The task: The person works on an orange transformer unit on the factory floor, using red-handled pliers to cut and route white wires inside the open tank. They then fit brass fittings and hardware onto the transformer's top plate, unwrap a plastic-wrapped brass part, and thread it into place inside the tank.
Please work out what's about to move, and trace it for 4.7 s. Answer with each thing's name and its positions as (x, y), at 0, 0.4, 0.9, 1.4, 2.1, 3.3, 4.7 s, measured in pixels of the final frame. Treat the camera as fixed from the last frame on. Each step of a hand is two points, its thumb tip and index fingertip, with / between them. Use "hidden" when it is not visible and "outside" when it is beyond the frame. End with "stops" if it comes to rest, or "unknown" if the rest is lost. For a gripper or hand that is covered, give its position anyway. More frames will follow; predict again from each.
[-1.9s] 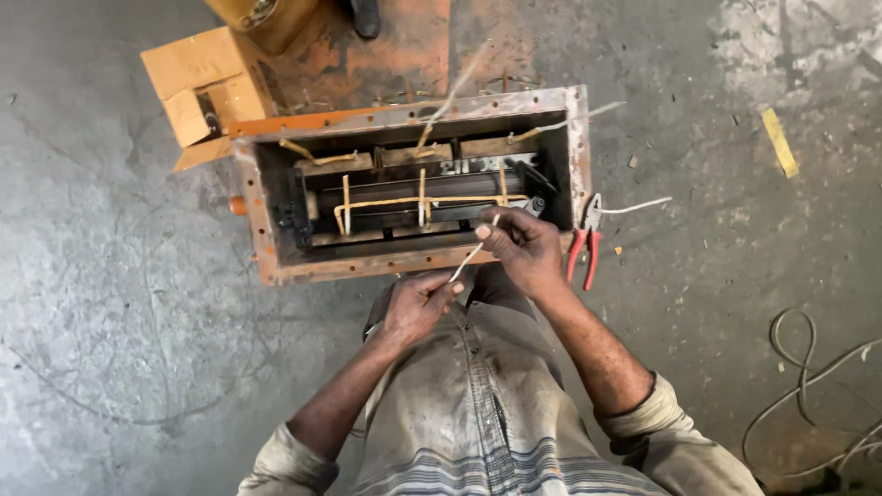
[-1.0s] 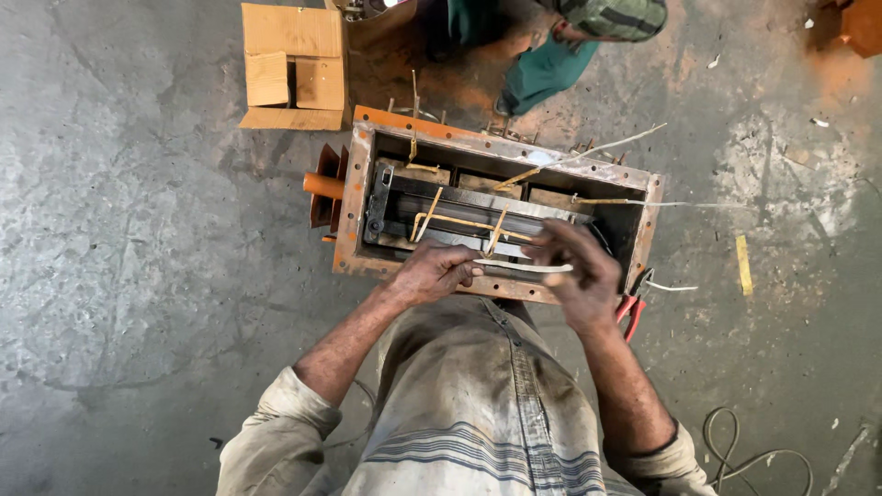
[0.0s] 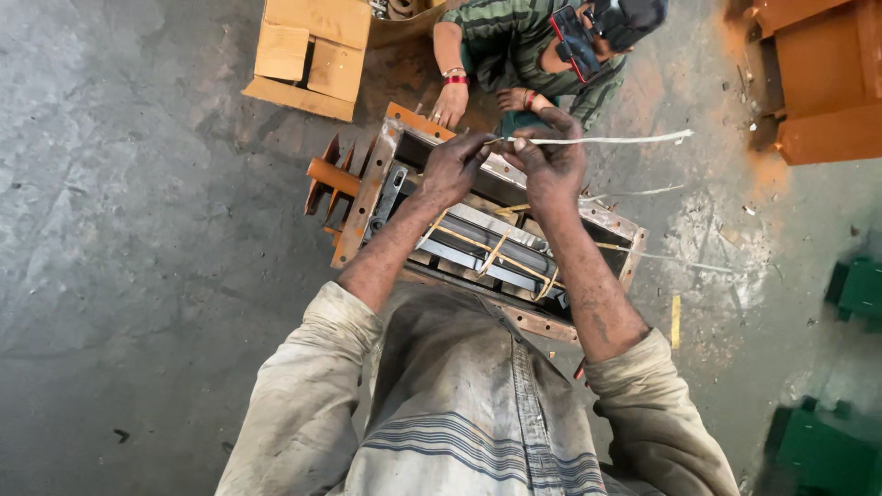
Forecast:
red-handled pliers: (580, 369) (580, 369) (580, 369) (580, 369) (580, 369) (599, 402) (831, 329)
long white insulating sleeve: (604, 139) (588, 139) (493, 122) (482, 155) (490, 138) (509, 164) (509, 164)
short white insulating sleeve: (642, 326) (642, 326) (642, 326) (642, 326) (642, 326) (677, 382) outside
paper-wrapped lead wire: (496, 139) (498, 148) (483, 151) (472, 163) (459, 180) (450, 170) (450, 170)
left hand: (498, 142)/(501, 124) (498, 153)/(500, 138) (486, 153)/(491, 122) (484, 167)/(492, 157) (484, 148)/(485, 140) (666, 383)/(648, 376) outside
right hand: (514, 129)/(542, 95) (510, 134)/(545, 86) (477, 147)/(486, 90) (437, 167)/(447, 130) (562, 331)/(580, 321) (595, 419)/(629, 395) (829, 324)/(829, 328)

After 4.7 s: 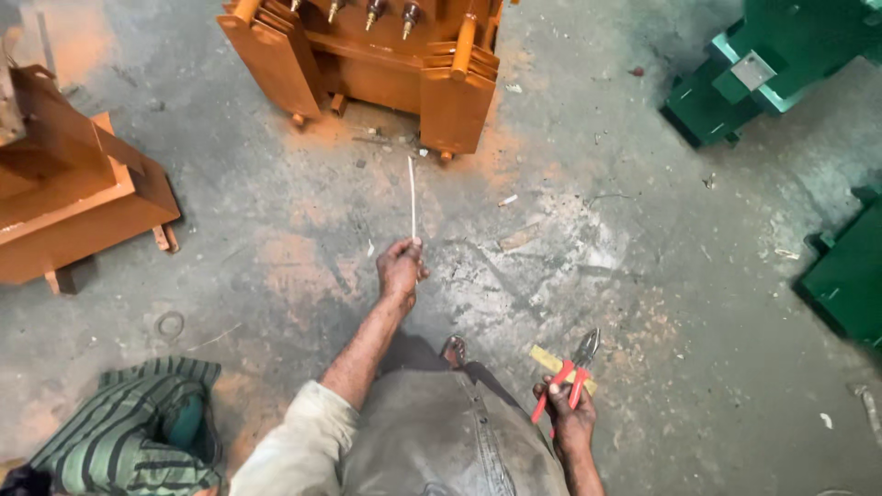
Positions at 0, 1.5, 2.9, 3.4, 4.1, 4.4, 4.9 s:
red-handled pliers: (572, 372) (428, 343) outside outside outside outside outside
left hand: (422, 234)/(424, 235) (363, 342)/(375, 339) outside outside outside outside outside
right hand: (553, 384)/(559, 388) (444, 369)/(416, 354) outside outside outside outside outside

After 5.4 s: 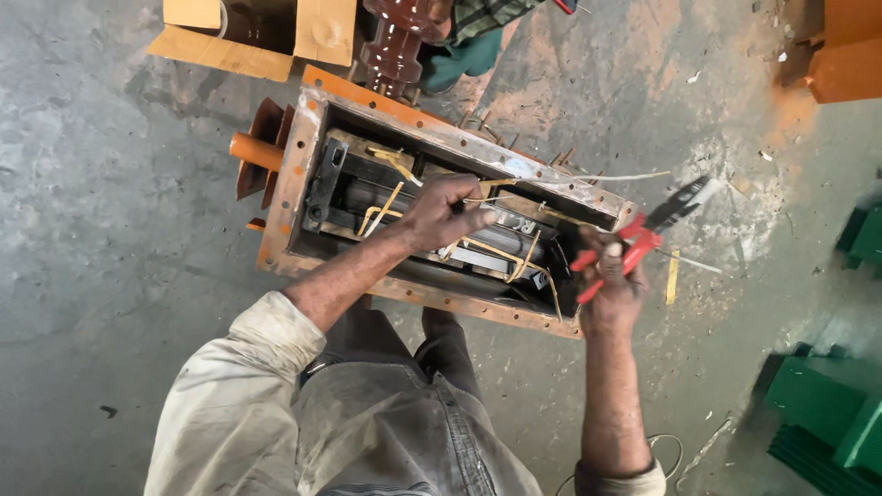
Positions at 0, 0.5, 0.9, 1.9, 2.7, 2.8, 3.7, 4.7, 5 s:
red-handled pliers: (645, 237) (529, 160) (616, 286) (567, 242) (537, 247) (537, 248) (528, 307) (527, 314) (536, 315)
long white insulating sleeve: (416, 182) hidden hidden hidden (419, 174) (419, 177) (423, 190) (433, 195) (430, 194)
left hand: (493, 216)/(460, 212) (494, 202)/(496, 194) (499, 206)/(500, 159) (506, 147)/(507, 108) (508, 208)/(515, 190) (507, 212)/(514, 193) (483, 275)/(503, 241) (507, 255)/(515, 236) (506, 261)/(508, 240)
right hand: (616, 242)/(608, 233) (496, 196)/(500, 185) (590, 335)/(600, 293) (540, 280)/(556, 278) (506, 272)/(527, 257) (505, 273)/(527, 258) (562, 336)/(539, 348) (497, 349)/(511, 336) (543, 360)/(541, 369)

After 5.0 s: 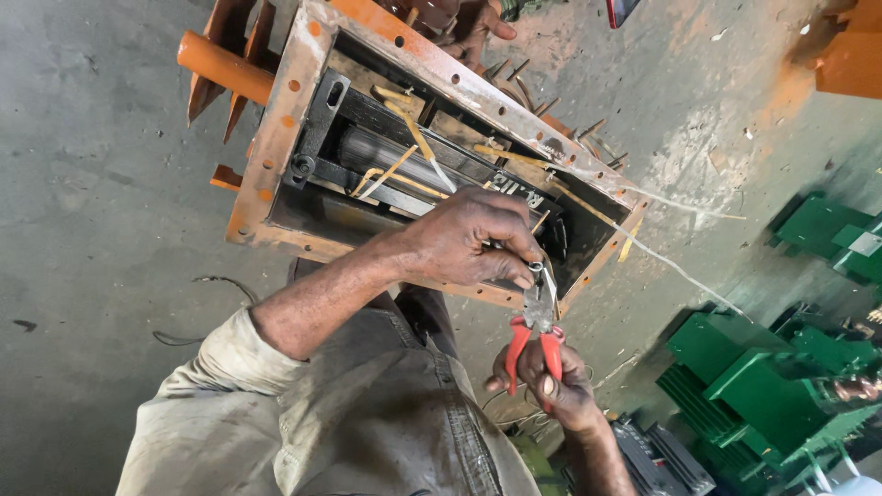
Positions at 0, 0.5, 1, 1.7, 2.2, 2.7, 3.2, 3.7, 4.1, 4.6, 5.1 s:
red-handled pliers: (536, 327) (527, 319) (546, 332) (534, 306) (555, 356) (589, 343) (628, 287) (603, 268) (593, 273) (583, 276) (642, 288)
long white insulating sleeve: (444, 176) (446, 182) (455, 184) (449, 174) (452, 119) (531, 163) stops
paper-wrapped lead wire: (418, 138) (420, 144) (429, 145) (420, 135) (448, 116) (424, 106) stops
white-sleeved lead wire: (620, 187) (620, 187) (620, 187) (620, 187) (620, 187) (620, 187) (602, 213) (530, 190) (532, 196) (528, 201) (534, 204)
left hand: (525, 280)/(534, 259) (518, 289)/(523, 266) (512, 299)/(518, 284) (509, 275)/(521, 262) (518, 109)/(482, 132) (668, 218)/(682, 168) (640, 242)/(649, 226) (617, 254)/(618, 247) (620, 293)/(617, 270) (615, 290)/(575, 257) (602, 277)/(586, 268)
right hand: (539, 382)/(530, 380) (502, 373)/(511, 363) (559, 395)/(554, 379) (514, 354)/(526, 337) (538, 377)/(549, 365) (567, 366)/(578, 357) (589, 311)/(614, 301) (568, 294)/(596, 281) (571, 299)/(581, 293) (560, 305)/(554, 294) (613, 305)/(608, 284)

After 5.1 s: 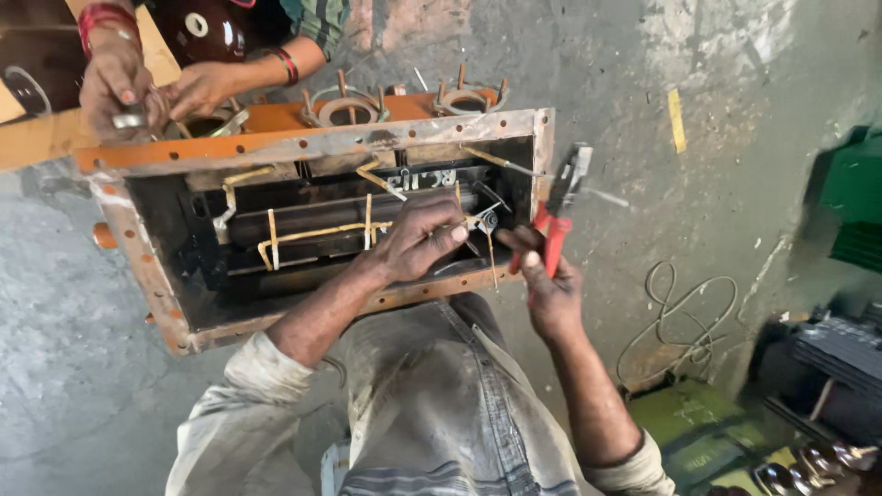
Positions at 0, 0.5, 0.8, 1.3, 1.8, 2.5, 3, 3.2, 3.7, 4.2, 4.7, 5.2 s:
red-handled pliers: (557, 214) (597, 204) (560, 250) (543, 247) (541, 249) (518, 308) (524, 295) (536, 305) (525, 308) (536, 315) stops
left hand: (467, 237)/(455, 234) (490, 218)/(503, 201) (504, 211)/(514, 197) (503, 225)/(512, 206) (503, 229)/(511, 213) (470, 288)/(492, 257) (486, 278)/(501, 241) (498, 270)/(508, 243) (504, 266)/(515, 246) (501, 267)/(504, 253) (501, 282)/(501, 260) (491, 285)/(494, 262)
right hand: (530, 248)/(525, 227) (537, 237)/(542, 219) (534, 274)/(556, 265) (517, 268)/(542, 256) (519, 268)/(542, 259) (536, 353)/(515, 339) (537, 357)/(524, 352) (514, 345)/(524, 329) (492, 345)/(503, 336) (524, 365)/(531, 355) (544, 367)/(542, 355) (541, 362)/(547, 350)

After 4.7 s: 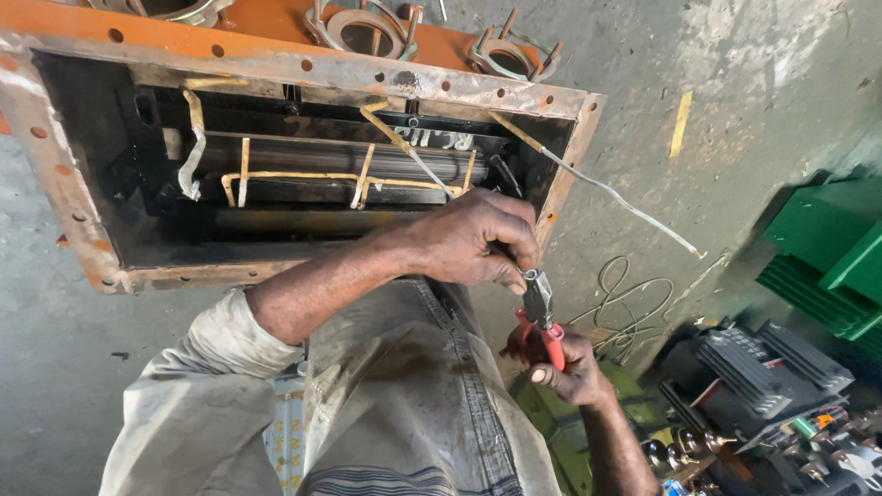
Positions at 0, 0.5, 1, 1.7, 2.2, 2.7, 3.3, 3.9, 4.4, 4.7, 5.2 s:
red-handled pliers: (542, 320) (537, 318) (567, 304) (639, 251) (645, 236) (643, 226) (630, 218) (703, 195) (765, 204) (678, 257) (656, 249)
white-sleeved lead wire: (430, 172) (431, 168) (507, 170) stops
white-sleeved lead wire: (604, 187) (604, 187) (604, 187) (588, 172) (592, 182) (583, 176) (583, 191) (579, 195) (587, 180) stops
left hand: (517, 290)/(523, 266) (504, 291)/(516, 269) (517, 228)/(494, 183) (631, 197)/(645, 185) (646, 208)/(663, 195) (642, 200)/(640, 197) (650, 229)/(613, 210) (637, 224)/(619, 223) (650, 203)/(668, 191) (676, 212)/(693, 199) (667, 224)/(683, 212)
right hand: (533, 380)/(529, 362) (529, 372)/(536, 359) (537, 342)/(542, 321) (603, 282)/(629, 269) (610, 267)/(632, 256) (608, 267)/(625, 258) (614, 261)/(611, 251) (665, 220)/(660, 200) (694, 230)/(699, 216) (647, 277)/(670, 273) (621, 269)/(653, 266)

